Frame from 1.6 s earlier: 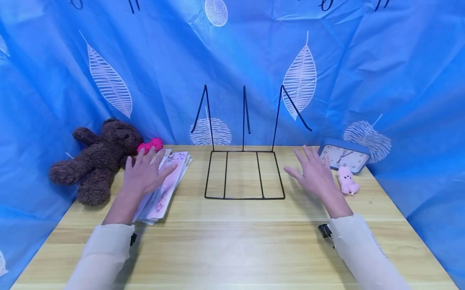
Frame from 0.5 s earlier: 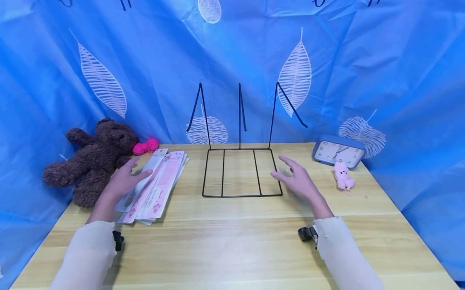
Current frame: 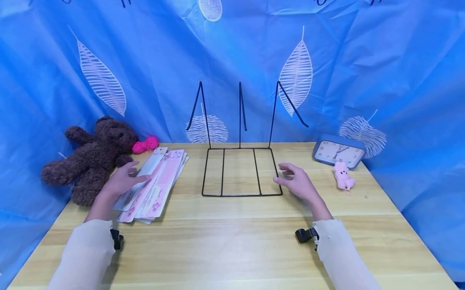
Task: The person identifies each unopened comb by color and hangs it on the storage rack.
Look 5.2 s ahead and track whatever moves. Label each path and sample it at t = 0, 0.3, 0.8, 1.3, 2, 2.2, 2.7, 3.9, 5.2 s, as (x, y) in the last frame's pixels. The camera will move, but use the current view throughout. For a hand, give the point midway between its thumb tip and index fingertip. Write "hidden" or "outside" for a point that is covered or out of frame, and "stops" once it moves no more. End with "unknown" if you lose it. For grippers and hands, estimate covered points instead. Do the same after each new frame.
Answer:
pale green comb in clear packet: (142, 177) (142, 177) (144, 177) (152, 178) (159, 170) (160, 164) (157, 148) (152, 145) (164, 151)
left hand: (140, 170) (141, 173) (139, 175) (150, 174) (151, 161) (151, 156) (144, 147) (134, 148) (149, 153)
right hand: (278, 172) (278, 178) (279, 183) stops

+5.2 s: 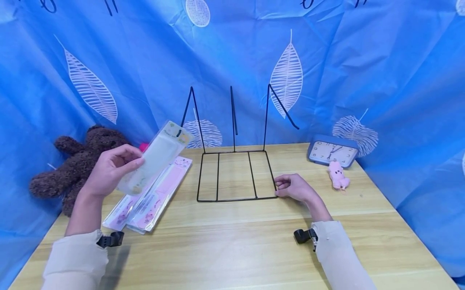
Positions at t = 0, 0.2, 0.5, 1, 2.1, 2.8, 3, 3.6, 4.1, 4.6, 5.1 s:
pale green comb in clear packet: (155, 158) (164, 158) (178, 157) (189, 147) (195, 128) (194, 122) stops
left hand: (140, 161) (149, 162) (164, 162) (178, 152) (186, 131) (173, 141) (163, 150) (154, 167) (138, 179) (137, 185) (139, 188)

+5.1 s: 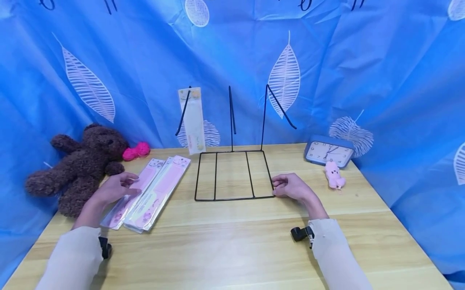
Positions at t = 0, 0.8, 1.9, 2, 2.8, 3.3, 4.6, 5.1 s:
pink comb in cartoon girl packet: (136, 191) (136, 188) (136, 165) (137, 161) (145, 148) (144, 145) (160, 155) (180, 149)
left hand: (137, 187) (132, 181) (126, 156) (126, 155) (129, 146) (126, 144) (145, 156) (167, 153)

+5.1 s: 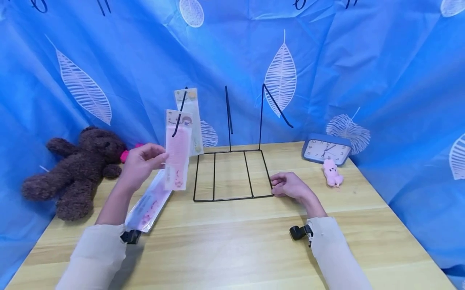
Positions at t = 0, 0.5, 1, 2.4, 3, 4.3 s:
pink comb in cartoon girl packet: (177, 150) (186, 140) (189, 134) (189, 123) stops
left hand: (165, 154) (175, 143) (179, 138) (176, 138) (161, 154) (156, 177)

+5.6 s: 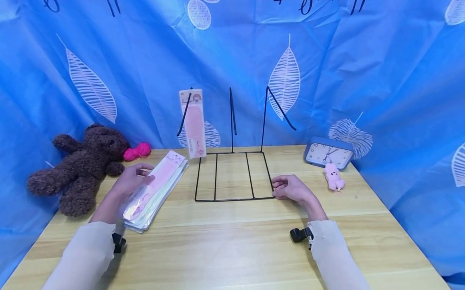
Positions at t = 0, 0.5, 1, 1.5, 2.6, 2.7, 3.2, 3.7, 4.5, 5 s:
pink comb in floral packet: (156, 184) (150, 178) (151, 166) (153, 162) (157, 156) (158, 156) (170, 153) (186, 144) (193, 128) (193, 123)
left hand: (152, 173) (146, 165) (141, 160) (138, 161) (141, 155) (142, 155) (154, 155) (173, 144) (183, 130) (171, 137)

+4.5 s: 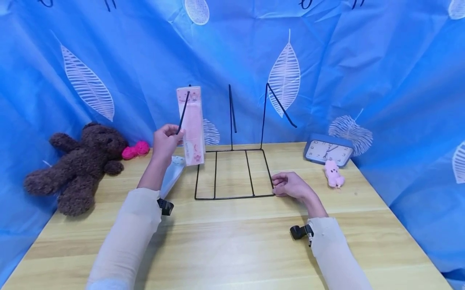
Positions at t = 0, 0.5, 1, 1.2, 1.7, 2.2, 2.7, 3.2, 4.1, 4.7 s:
pale green comb in clear packet: (169, 178) (169, 178) (169, 178) (169, 178) (169, 178) (169, 178) (156, 190) (149, 181) (160, 166) (182, 160)
left hand: (181, 128) (169, 135) (165, 149) (162, 152) (160, 168) (158, 179) (156, 180) (144, 170) (151, 161) (174, 159)

